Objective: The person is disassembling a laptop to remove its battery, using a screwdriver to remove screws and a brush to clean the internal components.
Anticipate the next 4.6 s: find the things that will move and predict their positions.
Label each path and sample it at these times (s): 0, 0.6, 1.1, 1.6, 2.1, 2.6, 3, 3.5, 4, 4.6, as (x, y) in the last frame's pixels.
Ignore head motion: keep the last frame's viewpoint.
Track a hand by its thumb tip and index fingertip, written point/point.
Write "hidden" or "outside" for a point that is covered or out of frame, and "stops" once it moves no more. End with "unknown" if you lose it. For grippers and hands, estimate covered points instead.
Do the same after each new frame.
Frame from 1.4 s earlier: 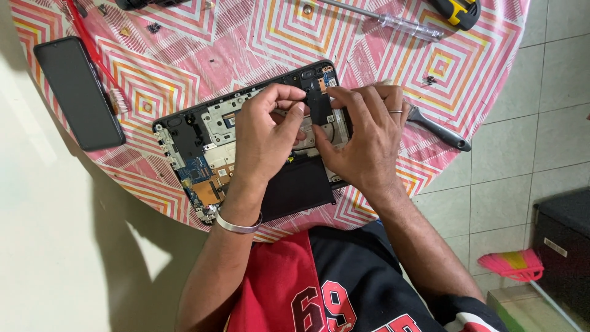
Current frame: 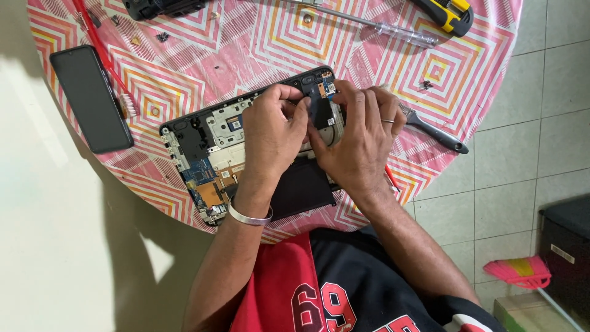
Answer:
small black speaker module with wire: (319, 109) (319, 113) (284, 139) (261, 146) (266, 146) (267, 146) (262, 144) (258, 144) stops
red-handled screwdriver: (390, 175) (390, 175) (390, 175) (370, 137) (384, 129) (399, 106) (386, 65) (361, 40) stops
black-handled paintbrush: (424, 127) (424, 127) (424, 127) (424, 127) (424, 127) (424, 127) (424, 127) (424, 127) (398, 159) (338, 135)
left hand: (304, 100)/(300, 97) (311, 94)/(304, 106) (278, 121)/(277, 123) (250, 138)/(254, 131) (255, 138)/(266, 131) (255, 137)/(268, 131) (250, 135)/(262, 129) (245, 135)/(258, 129) (240, 132)/(254, 128) (246, 132)/(254, 134)
right hand: (306, 126)/(334, 85) (307, 132)/(333, 82) (357, 136)/(358, 116) (384, 151)/(381, 128) (400, 140)/(396, 130) (416, 118)/(410, 105) (399, 77)/(396, 66) (386, 126)/(389, 97) (418, 174)/(418, 154) (357, 108)/(358, 100)

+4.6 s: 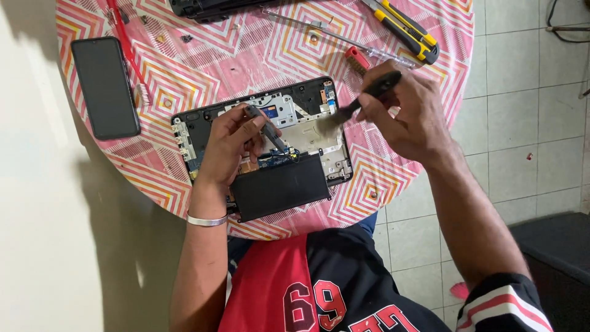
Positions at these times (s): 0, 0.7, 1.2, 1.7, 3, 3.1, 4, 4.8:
black-handled paintbrush: (358, 103) (320, 75) (349, 70) (341, 75) (386, 60) (361, 86) (340, 84) (350, 114)
right hand: (367, 92)/(365, 88) (334, 71)/(326, 67) (350, 75)/(346, 76) (344, 80)/(338, 82) (382, 66)/(372, 65) (377, 78)/(365, 74) (344, 80)/(336, 78) (349, 113)/(343, 117)

